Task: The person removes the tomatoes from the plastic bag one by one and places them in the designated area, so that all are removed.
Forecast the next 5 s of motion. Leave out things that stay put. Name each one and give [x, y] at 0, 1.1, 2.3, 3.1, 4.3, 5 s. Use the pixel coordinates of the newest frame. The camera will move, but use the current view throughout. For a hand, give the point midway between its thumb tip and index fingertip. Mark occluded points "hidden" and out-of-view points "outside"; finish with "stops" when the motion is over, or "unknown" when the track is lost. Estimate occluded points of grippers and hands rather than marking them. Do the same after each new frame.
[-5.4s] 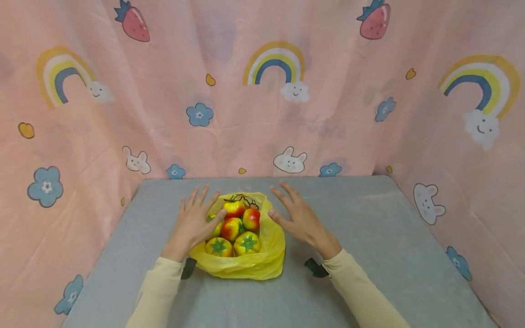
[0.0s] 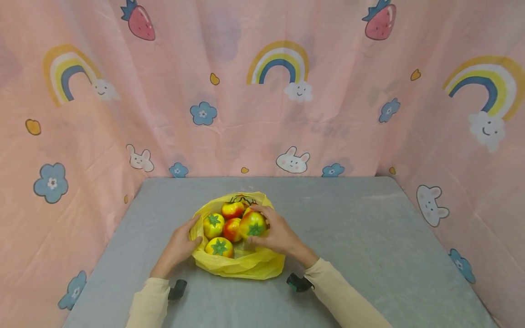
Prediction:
yellow-red tomato: [253, 226] [269, 207] [295, 194] [304, 195] [306, 200] [305, 200]
right hand: [257, 223] [274, 203] [301, 190] [312, 189] [316, 195] [321, 186]

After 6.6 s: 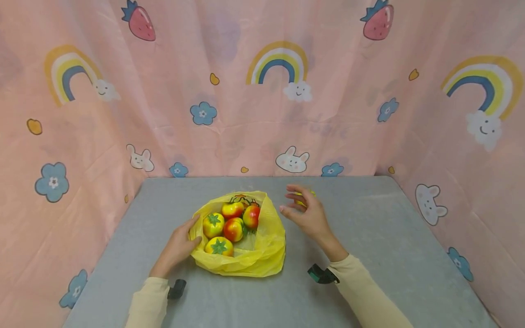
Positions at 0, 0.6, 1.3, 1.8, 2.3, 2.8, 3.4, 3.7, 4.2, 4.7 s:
yellow-red tomato: [251, 216] [251, 216] [251, 216] [253, 217] [253, 217] [254, 216] [253, 213] [254, 213] [255, 212] [261, 210]
right hand: [291, 197] [271, 204] [261, 205] [260, 209] [256, 212] [257, 214] [258, 211] [258, 210] [260, 210] [266, 208]

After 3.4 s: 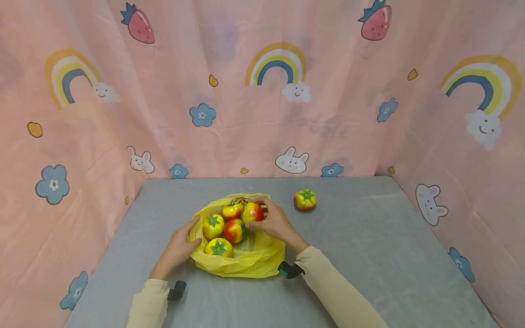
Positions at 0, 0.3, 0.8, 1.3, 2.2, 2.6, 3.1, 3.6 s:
yellow-red tomato: [253, 214] [253, 214] [254, 213] [260, 211] [274, 207] [278, 205] [286, 203] [294, 200]
right hand: [257, 212] [257, 211] [259, 211] [266, 209] [280, 205] [286, 204] [294, 202] [302, 200]

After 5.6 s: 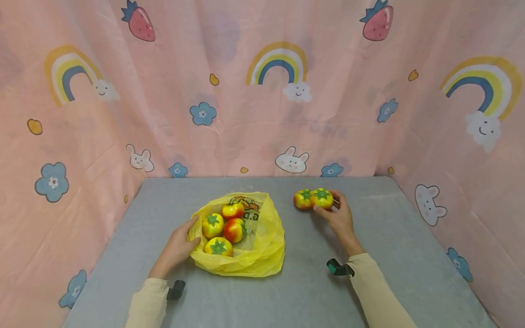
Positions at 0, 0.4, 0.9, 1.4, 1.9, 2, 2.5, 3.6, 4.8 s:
right hand: [329, 198] [335, 199] [337, 200] [336, 199] [335, 199] [335, 199] [340, 193] [330, 179] [300, 196]

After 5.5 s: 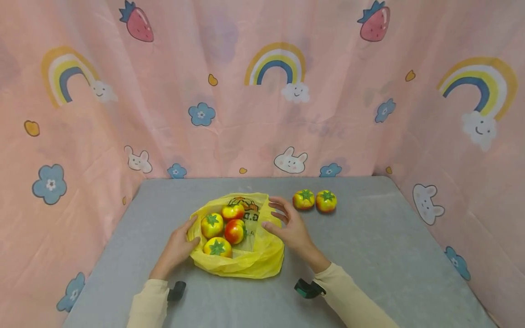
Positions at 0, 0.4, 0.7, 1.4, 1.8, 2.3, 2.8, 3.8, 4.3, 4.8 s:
yellow-red tomato: [235, 231] [235, 231] [235, 231] [235, 231] [236, 231] [235, 232] [237, 230] [238, 227] [239, 225] [242, 221]
right hand: [273, 209] [261, 214] [254, 219] [249, 222] [247, 224] [244, 228] [245, 226] [243, 224] [246, 221] [248, 218]

